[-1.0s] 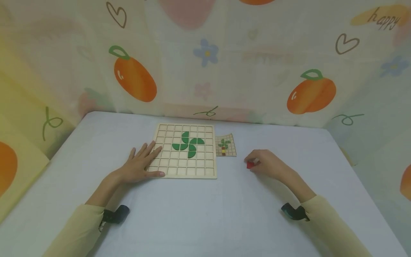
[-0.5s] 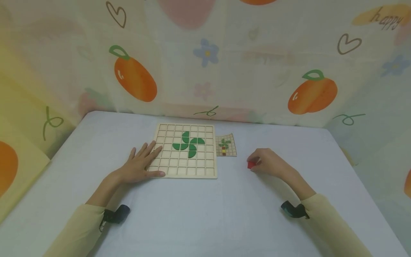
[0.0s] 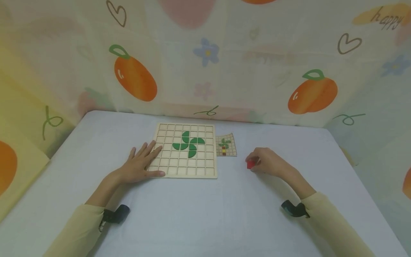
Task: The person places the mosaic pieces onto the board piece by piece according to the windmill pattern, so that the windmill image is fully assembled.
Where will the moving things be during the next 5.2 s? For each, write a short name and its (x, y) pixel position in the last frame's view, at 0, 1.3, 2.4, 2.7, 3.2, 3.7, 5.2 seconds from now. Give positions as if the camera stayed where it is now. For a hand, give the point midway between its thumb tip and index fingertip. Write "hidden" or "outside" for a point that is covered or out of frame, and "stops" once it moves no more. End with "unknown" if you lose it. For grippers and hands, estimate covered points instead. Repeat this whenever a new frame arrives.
red square tile: (250, 164) (233, 151) (194, 150) (187, 151) (182, 153) stops
right hand: (245, 165) (228, 151) (191, 149) (184, 149) (180, 151) (180, 153) (217, 150)

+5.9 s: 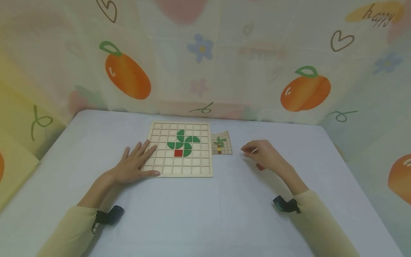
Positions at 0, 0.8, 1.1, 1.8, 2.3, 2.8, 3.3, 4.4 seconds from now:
yellow square tile: (271, 164) (270, 163) (271, 165) (274, 165) (271, 166) (257, 159) (242, 157) (204, 154)
right hand: (240, 153) (262, 162) (266, 164) (267, 166) (264, 162) (253, 158) (238, 156) (200, 153)

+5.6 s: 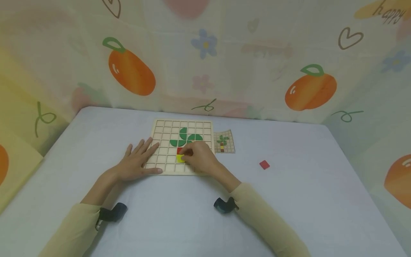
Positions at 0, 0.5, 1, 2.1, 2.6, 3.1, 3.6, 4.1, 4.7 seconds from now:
red square tile: (265, 165) (265, 165) (265, 165) (265, 165) (265, 165) (264, 164) (265, 164) (258, 161) (243, 161)
right hand: (177, 157) (177, 157) (177, 157) (226, 154) (246, 157) (260, 163) (261, 164) (254, 161) (239, 160)

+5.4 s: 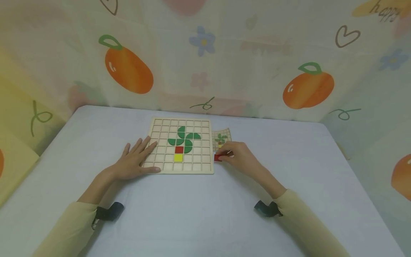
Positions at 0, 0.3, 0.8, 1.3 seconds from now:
red square tile: (218, 158) (206, 160) (188, 162) (180, 165)
right hand: (213, 157) (201, 159) (184, 161) (176, 163)

